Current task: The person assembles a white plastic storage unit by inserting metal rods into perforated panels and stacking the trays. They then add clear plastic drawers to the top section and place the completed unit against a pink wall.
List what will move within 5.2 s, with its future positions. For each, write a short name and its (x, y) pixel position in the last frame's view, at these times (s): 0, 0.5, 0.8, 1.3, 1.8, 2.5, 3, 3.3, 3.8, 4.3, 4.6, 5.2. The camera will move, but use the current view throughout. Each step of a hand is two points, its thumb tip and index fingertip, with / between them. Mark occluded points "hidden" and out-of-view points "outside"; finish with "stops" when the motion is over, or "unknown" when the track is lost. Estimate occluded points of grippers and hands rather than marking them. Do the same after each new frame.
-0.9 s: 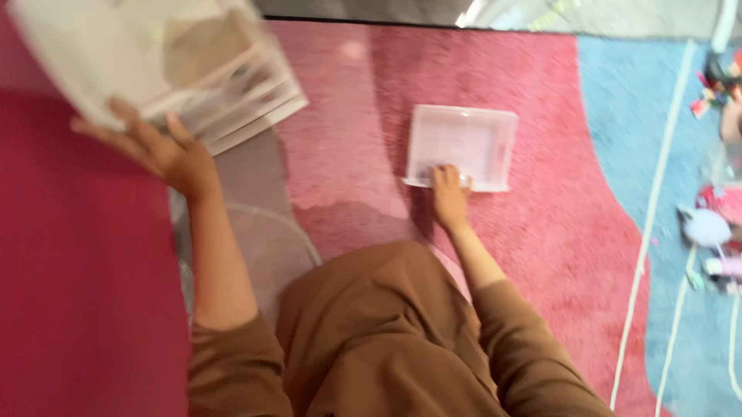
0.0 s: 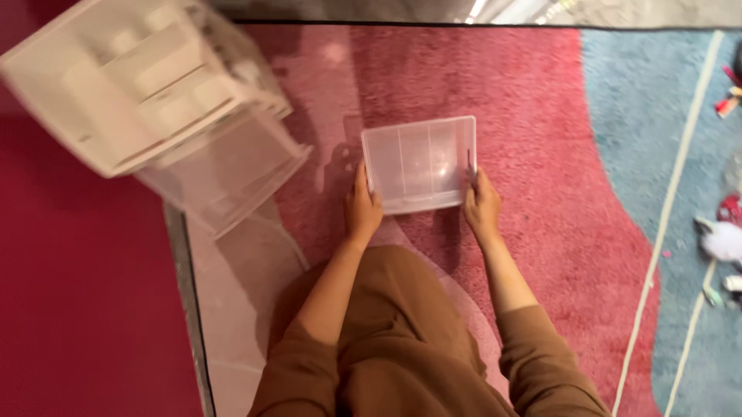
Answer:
white plastic drawer organizer: (145, 83) (145, 83) (145, 83) (145, 83) (145, 83) (145, 83) (145, 83) (145, 83) (172, 182) outside hidden hidden
clear plastic drawer: (421, 164) (313, 215) (271, 212) (260, 198) (246, 209) (236, 201) (237, 191) (239, 212) (242, 257) outside outside hidden
clear plastic drawer: (226, 168) (226, 168) (217, 155) (217, 154) hidden hidden hidden hidden (256, 207) (237, 369) outside outside
left hand: (374, 192)/(362, 161) (222, 214)/(183, 198) (192, 195)/(150, 171) (179, 195)/(158, 191) (163, 186)/(125, 201) (191, 222)/(196, 221) (187, 201)/(171, 194) (152, 201)/(154, 180) (140, 265)/(162, 239) outside outside unknown
right hand: (472, 185)/(476, 168) (370, 200)/(360, 182) (321, 198)/(313, 181) (311, 199)/(304, 180) (293, 198)/(287, 182) (288, 191)/(281, 174) (277, 173)/(277, 155) (264, 128)/(249, 116) (296, 200)/(296, 187) outside outside unknown

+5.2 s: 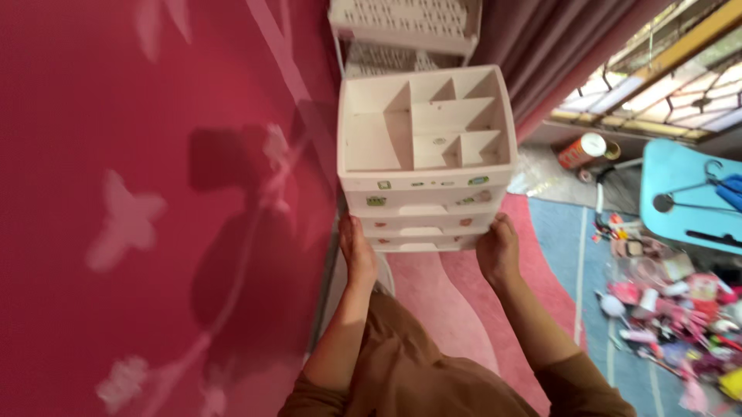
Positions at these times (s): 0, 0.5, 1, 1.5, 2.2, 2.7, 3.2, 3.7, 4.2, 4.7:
white plastic drawer organizer: (425, 160) (392, 89) outside outside outside outside outside outside outside outside
clear plastic drawer: (422, 244) (379, 187) (352, 64) (342, 35) hidden hidden hidden hidden hidden hidden
clear plastic drawer: (422, 227) (381, 168) (355, 38) (343, 17) hidden hidden hidden hidden hidden hidden
left hand: (352, 219)/(358, 207) (298, 153)/(307, 138) (264, 16)/(279, 2) (269, 1)/outside (273, 6)/outside (281, 35)/(278, 10) (287, 15)/outside (288, 16)/outside (293, 10)/outside (308, 31)/(295, 7)
right hand: (492, 222)/(489, 217) (463, 172)/(458, 165) (437, 40)/(435, 37) (412, 8)/(411, 6) (406, 22)/(405, 5) (404, 34)/(400, 20) (403, 32)/(410, 8) (405, 37)/(410, 29) (404, 40)/(408, 20) (407, 50)/(418, 34)

